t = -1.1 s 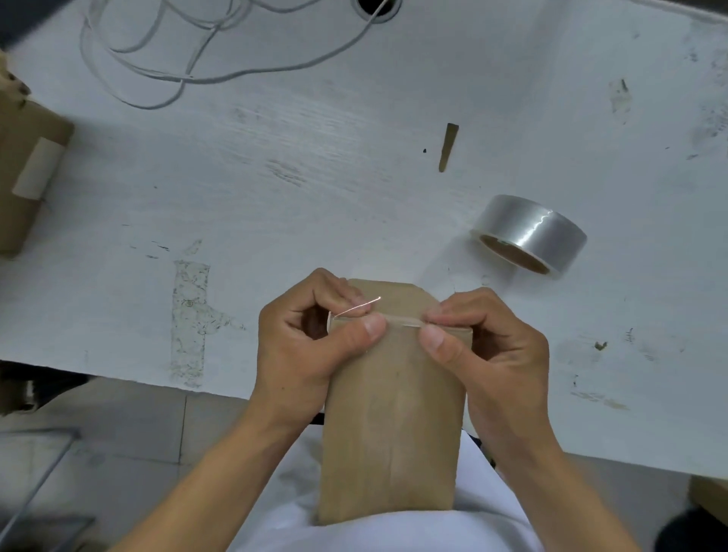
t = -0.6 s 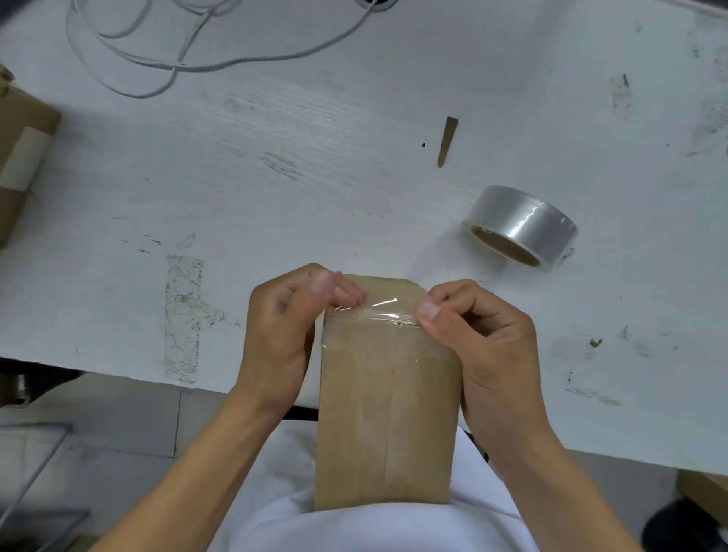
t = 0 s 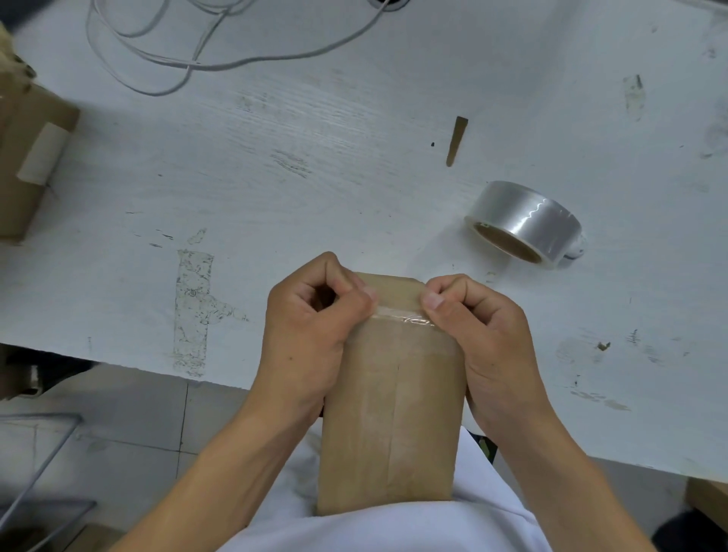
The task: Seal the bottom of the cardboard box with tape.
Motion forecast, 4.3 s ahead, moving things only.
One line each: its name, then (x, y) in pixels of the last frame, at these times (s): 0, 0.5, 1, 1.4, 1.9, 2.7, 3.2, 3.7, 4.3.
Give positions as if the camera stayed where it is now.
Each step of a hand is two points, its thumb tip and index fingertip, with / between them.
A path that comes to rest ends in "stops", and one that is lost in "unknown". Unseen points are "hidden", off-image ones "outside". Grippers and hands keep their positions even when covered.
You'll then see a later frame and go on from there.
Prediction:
brown cardboard box: (392, 393) (395, 382) (401, 384) (401, 406) (407, 428) (370, 506) (254, 446) (282, 301) (318, 235)
left hand: (370, 298)/(354, 313) (374, 279)/(400, 278) (405, 311)/(397, 274) (409, 353)/(401, 287) (416, 360)/(384, 307) (372, 545)/(345, 428) (233, 467)/(162, 304) (229, 325)/(61, 150) (219, 261)/(213, 166)
right hand: (423, 299)/(432, 323) (433, 286)/(424, 278) (418, 308)/(409, 272) (427, 345)/(431, 279) (427, 341)/(419, 306) (318, 457)/(426, 362) outside/(370, 440) (358, 319)/(463, 250) (387, 275)/(420, 198)

